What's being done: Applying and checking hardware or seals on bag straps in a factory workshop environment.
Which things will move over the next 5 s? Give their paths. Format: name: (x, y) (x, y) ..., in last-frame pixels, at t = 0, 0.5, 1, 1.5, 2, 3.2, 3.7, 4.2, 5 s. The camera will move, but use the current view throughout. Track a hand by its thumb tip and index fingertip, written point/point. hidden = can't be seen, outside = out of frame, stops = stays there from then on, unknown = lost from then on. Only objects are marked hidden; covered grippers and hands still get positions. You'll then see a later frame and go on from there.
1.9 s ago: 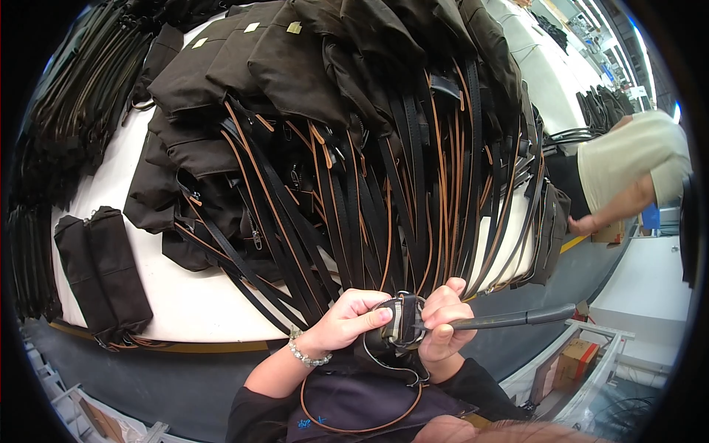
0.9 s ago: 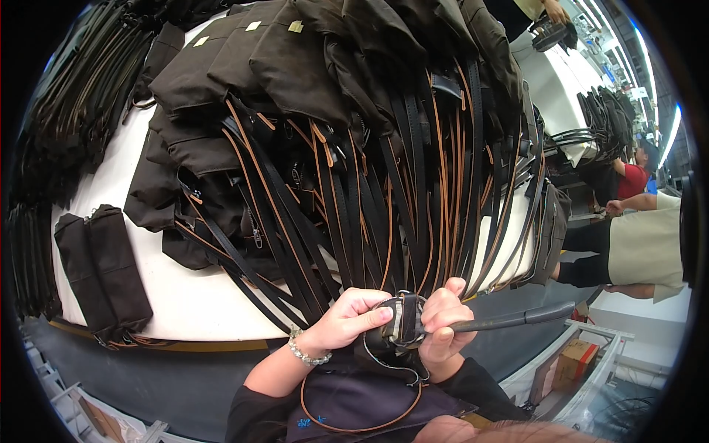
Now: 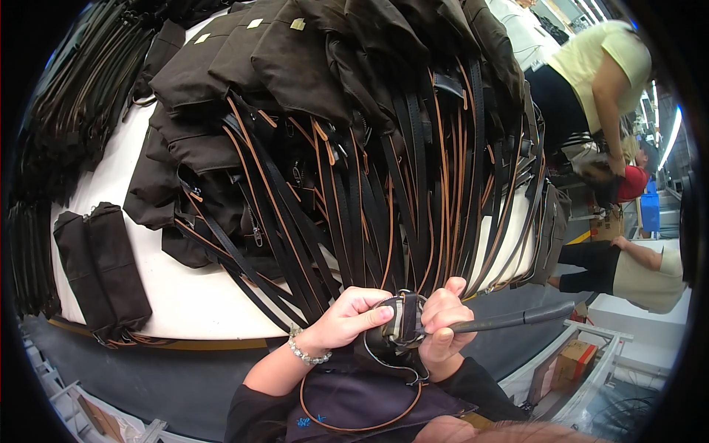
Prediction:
dark gray marker pen: (501, 321) (501, 327) (500, 325) (500, 324) (500, 324) (498, 326) (489, 342) (489, 347) (497, 327)
right hand: (439, 332)/(430, 326) (443, 338)/(433, 325) (440, 334)/(433, 319) (441, 333)/(432, 319) (433, 329)/(427, 325) (428, 331)/(425, 327) (427, 347)/(420, 337) (415, 346)/(420, 339) (437, 327)/(431, 319)

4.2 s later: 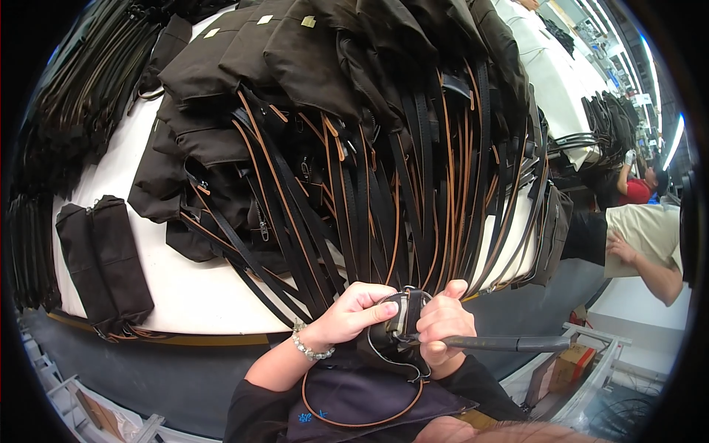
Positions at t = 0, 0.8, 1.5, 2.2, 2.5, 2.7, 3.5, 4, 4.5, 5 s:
dark plaid-lined bag with strap: (395, 333) (397, 332) (397, 332) (397, 333) (396, 332) (396, 332) (380, 325) (380, 322) (396, 345) (369, 330)
dark gray marker pen: (492, 343) (500, 324) (501, 326) (504, 322) (503, 322) (506, 322) (463, 371) (471, 387) (491, 398) (463, 400)
right hand: (419, 342)/(424, 335) (441, 323)/(435, 315) (439, 329)/(432, 320) (445, 329)/(436, 324) (443, 328)/(435, 326) (454, 331)/(443, 324) (450, 357)/(445, 337) (451, 375)/(443, 353) (472, 388)/(456, 372) (447, 387)/(434, 367)

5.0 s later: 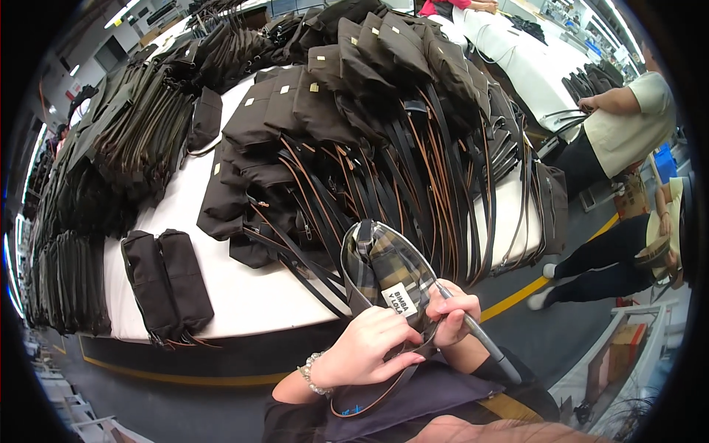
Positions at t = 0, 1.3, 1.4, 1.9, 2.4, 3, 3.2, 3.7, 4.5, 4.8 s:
dark plaid-lined bag with strap: (388, 281) (385, 272) (386, 270) (387, 271) (385, 266) (392, 266) (385, 266) (382, 268) stops
dark gray marker pen: (479, 332) (491, 304) (489, 305) (459, 334) (473, 349) (450, 328) (451, 326) (446, 329) (484, 309) (469, 333)
left hand: (414, 355)/(416, 343) (407, 327)/(417, 326) (404, 323)/(416, 320) (412, 323)/(414, 314) (409, 320)/(408, 320) (407, 319)/(404, 310) (411, 324)/(408, 316) (410, 325)/(409, 321) (408, 321)/(408, 318) (408, 319)/(412, 316)
right hand: (458, 318)/(446, 306) (484, 291)/(465, 285) (484, 290)/(464, 283) (431, 336)/(450, 319) (435, 386)/(457, 359) (411, 319)/(440, 314) (417, 309)/(448, 307) (422, 317)/(448, 310) (462, 302)/(453, 284) (436, 330)/(435, 310)

